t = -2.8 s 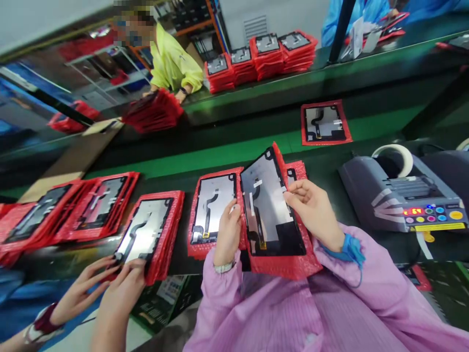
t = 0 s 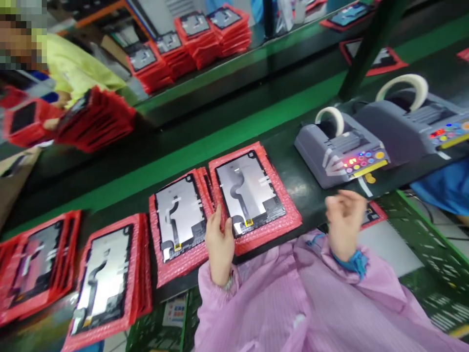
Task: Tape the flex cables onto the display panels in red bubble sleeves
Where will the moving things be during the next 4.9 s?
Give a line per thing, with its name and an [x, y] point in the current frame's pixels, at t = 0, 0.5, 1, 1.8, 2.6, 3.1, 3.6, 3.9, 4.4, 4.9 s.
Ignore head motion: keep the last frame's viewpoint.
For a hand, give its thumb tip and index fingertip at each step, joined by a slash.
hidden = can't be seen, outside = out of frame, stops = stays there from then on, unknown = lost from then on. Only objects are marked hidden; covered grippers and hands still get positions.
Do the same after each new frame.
white tape strip: hidden [346, 205] [231, 194] [232, 195] hidden hidden hidden hidden hidden hidden
white tape strip: hidden hidden hidden hidden hidden hidden hidden [458, 161] [272, 205] [240, 175]
left hand: [229, 218]/[223, 204] [228, 218]/[223, 205] [226, 218]/[225, 207] [230, 220]/[233, 199] [230, 220]/[236, 201] [247, 195]/[242, 182] [246, 196]/[241, 183] [246, 195]/[241, 183] [241, 192]/[242, 179] [237, 194]/[242, 180]
right hand: [329, 197]/[335, 193] [353, 202]/[349, 208] [225, 188]/[230, 189] [228, 191]/[233, 190] [225, 167]/[225, 159] [320, 222]/[328, 230] [383, 189]/[404, 180] [388, 181]/[394, 179] [273, 197]/[283, 204] [240, 172]/[243, 177]

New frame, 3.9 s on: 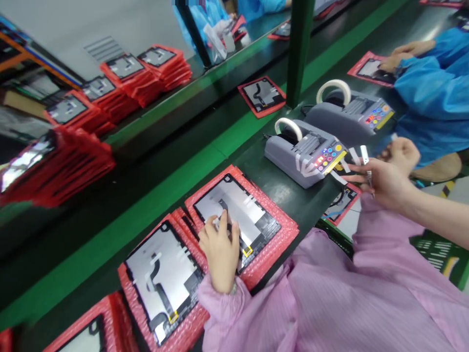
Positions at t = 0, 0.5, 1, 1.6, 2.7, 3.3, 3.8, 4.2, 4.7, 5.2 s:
display panel in red bubble sleeve: [239, 217] [239, 217] [239, 217] [239, 217] [239, 216] [254, 225] [254, 225] [254, 225] [254, 225] hidden
display panel in red bubble sleeve: [262, 96] [262, 96] [262, 96] [262, 96] [262, 96] [262, 96] [250, 116] [238, 138] [218, 173] [237, 218]
white tape strip: [394, 138] [265, 227] [222, 203] [223, 203] hidden hidden hidden hidden hidden hidden
left hand: [235, 223]/[227, 211] [229, 222]/[226, 207] [226, 225]/[226, 207] [227, 223]/[227, 206] [198, 239]/[190, 237] [141, 255]/[142, 255] unknown
right hand: [353, 167]/[357, 164] [263, 219]/[275, 222] [222, 200]/[227, 204] [226, 201]/[230, 204] [253, 200]/[256, 200] [262, 183]/[263, 184] [265, 180]/[265, 184] [266, 180]/[266, 183] [268, 172]/[256, 177] [324, 197]/[329, 191]

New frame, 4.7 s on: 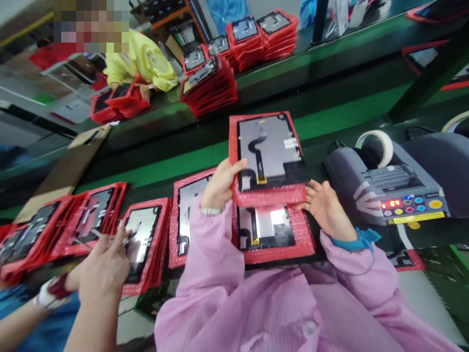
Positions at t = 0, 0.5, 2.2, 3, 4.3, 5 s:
display panel in red bubble sleeve: [267, 156] [263, 211] [263, 205] stops
white tape strip: [404, 236] [404, 236] [251, 203] hidden hidden hidden
white tape strip: hidden hidden hidden [378, 243] [251, 183] [249, 182]
left hand: [253, 160]/[246, 163] [238, 217]/[234, 208] [239, 221]/[250, 210] [249, 209]/[248, 195] [264, 202]/[258, 187] [264, 203]/[258, 187]
right hand: [319, 183]/[302, 180] [368, 244]/[378, 243] unknown

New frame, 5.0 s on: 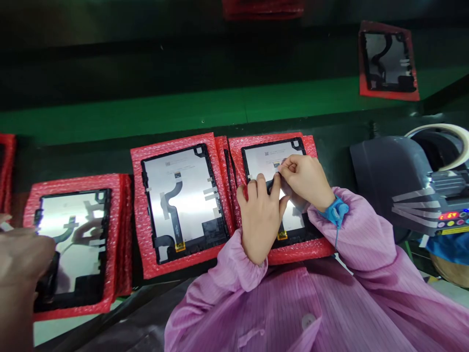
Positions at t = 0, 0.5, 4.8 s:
display panel in red bubble sleeve: [388, 62] [388, 62] [285, 73]
right hand: [282, 168]/[282, 175] [279, 168]/[281, 175] [308, 61]/[307, 66]

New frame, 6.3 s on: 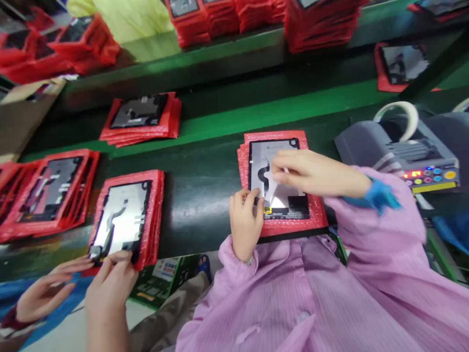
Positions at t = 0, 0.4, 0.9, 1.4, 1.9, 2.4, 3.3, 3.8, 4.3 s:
white tape strip: [273, 190] [259, 179] [261, 178] [260, 176] [260, 173] hidden hidden hidden hidden
white tape strip: hidden hidden hidden hidden hidden hidden outside [275, 158] [275, 159]
left hand: [260, 199]/[260, 191] [260, 199]/[260, 188] [267, 199]/[267, 188] [268, 198]/[267, 188] [268, 198]/[268, 188] [266, 190]/[266, 180] [269, 177]/[273, 168] [267, 177]/[276, 163] [269, 176]/[275, 164]
right hand: [277, 177]/[287, 184] [255, 169]/[262, 171] [256, 168]/[263, 171] [256, 168]/[264, 171] [255, 177]/[264, 170] [267, 145]/[275, 145] outside [278, 154]/[281, 165] [278, 158]/[277, 165]

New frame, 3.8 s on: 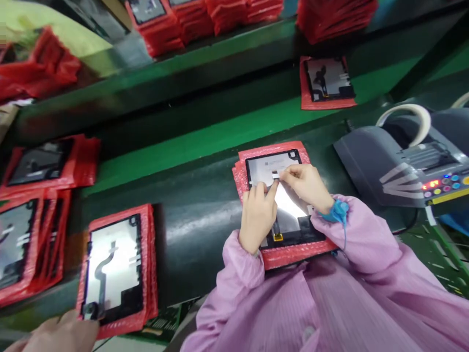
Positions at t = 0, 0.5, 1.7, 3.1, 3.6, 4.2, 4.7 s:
display panel in red bubble sleeve: [283, 200] [283, 200] [283, 202] [209, 227] [209, 232] stops
display panel in red bubble sleeve: [328, 81] [328, 81] [328, 81] hidden [261, 97] [285, 202] [289, 204]
left hand: [270, 197]/[277, 181] [272, 197]/[277, 182] [250, 200]/[251, 196] [220, 233]/[217, 220] outside unknown
right hand: [279, 172]/[284, 184] [278, 174]/[279, 182] [309, 180]/[306, 183] unknown

